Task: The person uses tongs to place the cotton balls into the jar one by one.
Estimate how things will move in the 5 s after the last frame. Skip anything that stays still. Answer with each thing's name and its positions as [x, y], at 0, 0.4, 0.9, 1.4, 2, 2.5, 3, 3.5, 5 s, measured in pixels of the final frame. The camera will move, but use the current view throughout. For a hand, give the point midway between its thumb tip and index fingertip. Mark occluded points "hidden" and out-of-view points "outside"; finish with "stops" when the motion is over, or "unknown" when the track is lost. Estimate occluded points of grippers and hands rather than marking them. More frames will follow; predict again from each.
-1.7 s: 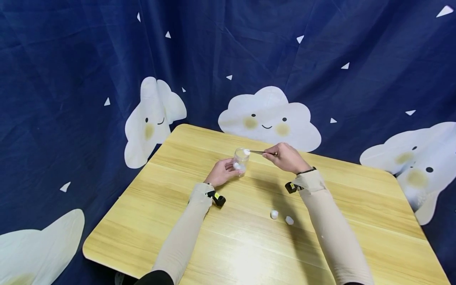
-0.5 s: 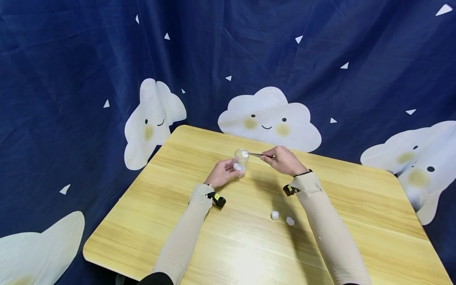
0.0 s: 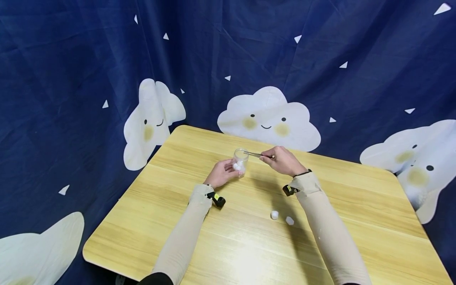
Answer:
metal tweezers: [259, 155] [262, 154] [274, 163] [281, 174] [292, 189] [298, 203] [306, 214] [311, 223] [310, 227]
right hand: [259, 160] [262, 160] [274, 169] [281, 178] [290, 194] [297, 207] [306, 218] [310, 226] [309, 231]

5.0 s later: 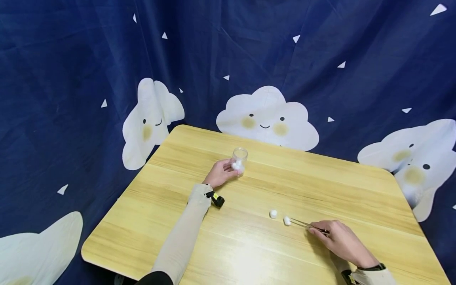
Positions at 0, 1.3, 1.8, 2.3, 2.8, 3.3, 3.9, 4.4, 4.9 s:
metal tweezers: [309, 226] [307, 219] [309, 208] [305, 197] [296, 187] [291, 179] [282, 169] [276, 160] [266, 155]
white cotton ball: [287, 221] [287, 214] [288, 202] [284, 192] [277, 183] [272, 175] [264, 166] [258, 158] [249, 153]
right hand: [307, 229] [307, 223] [309, 212] [304, 202] [296, 191] [290, 183] [282, 173] [276, 165] [266, 159]

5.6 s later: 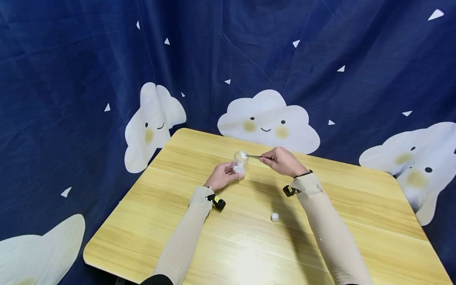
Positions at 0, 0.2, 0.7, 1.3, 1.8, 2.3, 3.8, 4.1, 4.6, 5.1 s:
metal tweezers: [259, 157] [259, 158] [259, 158] [259, 158] [262, 159] [271, 167] [295, 208] [298, 213] [296, 219] [295, 221]
right hand: [259, 162] [258, 162] [258, 163] [258, 162] [262, 164] [271, 173] [294, 212] [297, 219] [296, 226] [295, 227]

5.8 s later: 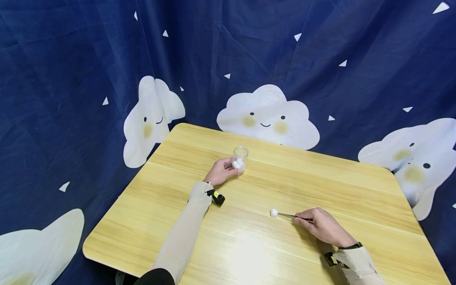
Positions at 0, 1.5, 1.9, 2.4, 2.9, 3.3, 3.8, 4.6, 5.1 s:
metal tweezers: [294, 216] [288, 193] [284, 183] [279, 171] [275, 160] [271, 154] [263, 152] stops
white cotton ball: [274, 213] [268, 189] [266, 180] [260, 168] [257, 157] [253, 151] [246, 149] [243, 151] hidden
right hand: [293, 222] [288, 198] [284, 188] [279, 176] [275, 166] [271, 159] [263, 156] [259, 158] [261, 159]

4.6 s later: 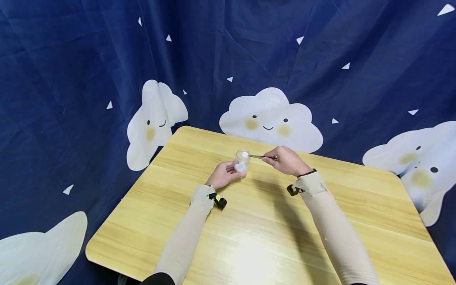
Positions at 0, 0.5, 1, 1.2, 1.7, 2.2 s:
metal tweezers: [261, 157] [263, 157] [281, 163] [289, 169] [299, 175] [304, 180]
right hand: [262, 161] [263, 162] [283, 173] [292, 177] [301, 185] [305, 186]

